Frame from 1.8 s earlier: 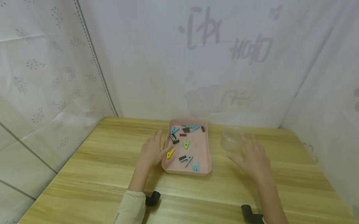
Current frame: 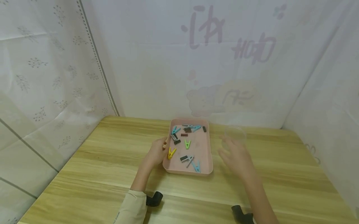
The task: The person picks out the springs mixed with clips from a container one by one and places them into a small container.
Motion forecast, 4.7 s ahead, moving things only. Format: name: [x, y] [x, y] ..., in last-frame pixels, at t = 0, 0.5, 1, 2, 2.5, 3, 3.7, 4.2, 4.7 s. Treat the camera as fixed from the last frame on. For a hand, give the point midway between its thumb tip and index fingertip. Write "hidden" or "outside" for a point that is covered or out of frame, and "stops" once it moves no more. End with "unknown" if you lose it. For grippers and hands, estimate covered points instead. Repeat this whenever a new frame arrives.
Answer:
left hand: [175, 143] [174, 147] [174, 150] stops
right hand: [227, 143] [217, 143] [207, 146] [195, 152] [193, 156] [192, 158] [192, 161] [192, 158] [193, 153]

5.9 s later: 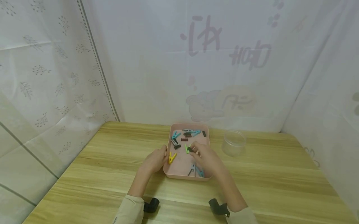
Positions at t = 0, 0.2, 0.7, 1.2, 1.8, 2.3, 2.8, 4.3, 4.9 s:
short dark metal coil spring: [190, 149] [190, 149] [193, 148] [198, 146] [203, 143] [209, 142] [213, 141] [228, 137] [233, 136]
right hand: [196, 153] [197, 153] [199, 152] [204, 150] [209, 146] [215, 143] [218, 142] [233, 139] [239, 139]

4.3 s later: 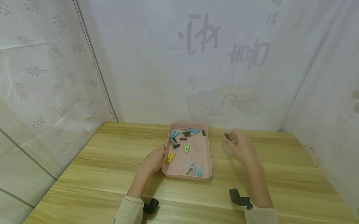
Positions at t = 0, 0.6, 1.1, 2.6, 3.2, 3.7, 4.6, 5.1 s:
short dark metal coil spring: [227, 136] [233, 135] [235, 135] [235, 134] [233, 144] stops
right hand: [233, 138] [238, 138] [241, 138] [241, 138] [243, 137] [244, 136] [242, 136] [238, 136]

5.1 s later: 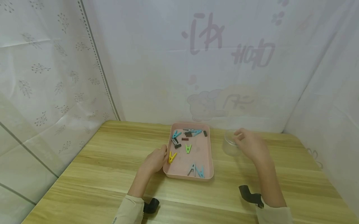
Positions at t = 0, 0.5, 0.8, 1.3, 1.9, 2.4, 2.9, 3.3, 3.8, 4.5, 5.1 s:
right hand: [241, 137] [235, 136] [230, 135] [220, 135] [209, 135] [203, 136] [198, 138] [194, 139] [191, 139] [188, 142] [185, 143]

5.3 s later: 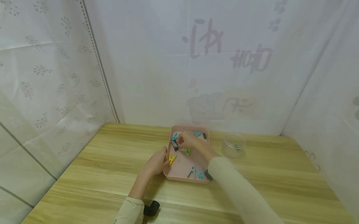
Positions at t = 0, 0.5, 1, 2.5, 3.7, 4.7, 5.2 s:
short dark metal coil spring: [177, 149] [177, 148] [177, 148] [177, 142] [179, 139] [185, 138] [188, 138]
right hand: [185, 146] [185, 149] [184, 150] [186, 143] [186, 142] [192, 142] [195, 142]

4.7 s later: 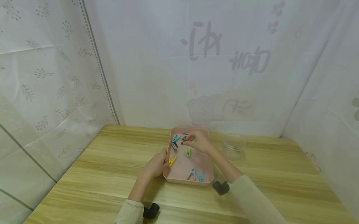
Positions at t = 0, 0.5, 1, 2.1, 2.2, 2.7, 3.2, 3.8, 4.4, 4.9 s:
short dark metal coil spring: [184, 140] [188, 140] [190, 140] [200, 141] [201, 141] [203, 141] [206, 142] [209, 142] [213, 140] [217, 139]
right hand: [191, 143] [195, 144] [198, 144] [207, 144] [208, 144] [211, 144] [213, 144] [216, 144] [220, 143] [225, 142]

